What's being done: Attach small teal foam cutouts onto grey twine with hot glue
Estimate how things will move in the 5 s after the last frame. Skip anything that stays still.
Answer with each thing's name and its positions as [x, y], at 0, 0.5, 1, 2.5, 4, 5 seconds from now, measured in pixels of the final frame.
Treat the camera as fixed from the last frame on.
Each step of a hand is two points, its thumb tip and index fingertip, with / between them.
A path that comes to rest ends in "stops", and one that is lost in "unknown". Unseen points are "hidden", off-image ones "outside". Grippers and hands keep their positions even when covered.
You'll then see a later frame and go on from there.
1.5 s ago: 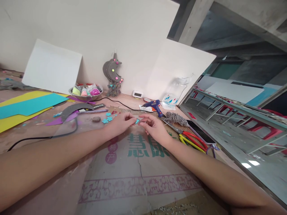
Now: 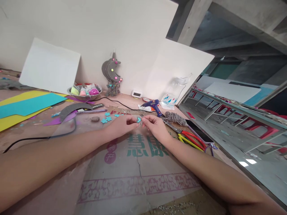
left hand: [139, 124]/[136, 127] [136, 122]/[135, 125] [137, 123]/[138, 120] [134, 117]/[132, 121] stops
right hand: [142, 118]/[141, 122] [147, 115]/[142, 116] [142, 119]/[142, 122] [143, 121]/[144, 122] [150, 114]/[148, 112] [145, 118]/[146, 119]

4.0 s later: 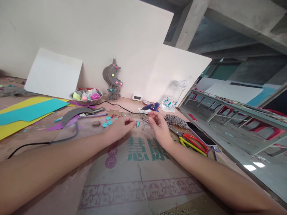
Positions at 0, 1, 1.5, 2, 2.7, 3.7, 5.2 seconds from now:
right hand: [150, 117]/[148, 116] [145, 121]/[146, 123] [143, 122]/[140, 121] [141, 124]/[142, 129] [139, 125]/[140, 127] [147, 119]/[148, 123] [148, 117]/[147, 122]

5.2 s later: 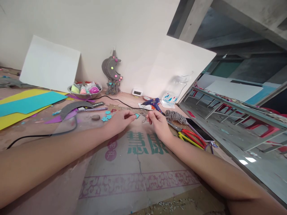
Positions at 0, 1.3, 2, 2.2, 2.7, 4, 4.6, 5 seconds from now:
small teal foam cutout: [137, 116] [137, 122] [138, 121] [139, 120] [138, 120] [137, 119] [138, 121] [139, 125]
left hand: [137, 116]/[134, 120] [138, 119]/[137, 123] [138, 121]/[136, 123] [137, 119]/[137, 122] [136, 120]/[140, 119] [137, 118]/[139, 116] [139, 116]/[137, 125] [138, 120]/[136, 126]
right hand: [149, 112]/[148, 116] [142, 119]/[141, 120] [142, 119]/[141, 122] [143, 117]/[141, 119] [142, 121]/[141, 121] [139, 121]/[138, 122] [141, 121]/[141, 123] [142, 123]/[140, 124]

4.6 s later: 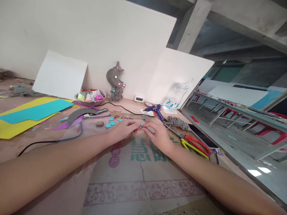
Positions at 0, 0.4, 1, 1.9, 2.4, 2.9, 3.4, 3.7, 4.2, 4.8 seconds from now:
small teal foam cutout: [140, 127] [141, 132] [141, 129] [140, 125] [140, 125] [136, 119] [138, 122] [138, 123] stops
short grey twine piece: hidden hidden hidden [144, 127] [145, 127] [141, 120] [141, 121] [141, 123] hidden hidden
small metal thread snips: [145, 121] [145, 121] [145, 121] [148, 122] [156, 107] [141, 129] [144, 123] stops
left hand: [141, 122]/[139, 131] [140, 126]/[139, 133] [143, 132]/[140, 131] [140, 125]/[138, 128] [141, 125]/[138, 128] [138, 119]/[136, 122] [139, 121]/[136, 124] [140, 123]/[137, 125] stops
right hand: [143, 128]/[143, 129] [144, 129]/[142, 130] [144, 129]/[143, 129] [153, 123]/[149, 123] [160, 111]/[157, 111] [145, 132]/[140, 128] [147, 127]/[144, 123] [147, 127]/[144, 123] [146, 127]/[144, 123] [148, 125]/[146, 124]

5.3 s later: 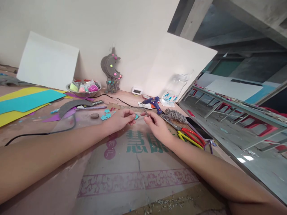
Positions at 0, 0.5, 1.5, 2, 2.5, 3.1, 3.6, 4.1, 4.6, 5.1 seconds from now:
small metal thread snips: [146, 114] [142, 116] [143, 117] [144, 114] [142, 115] [143, 115] [142, 115] [141, 117] stops

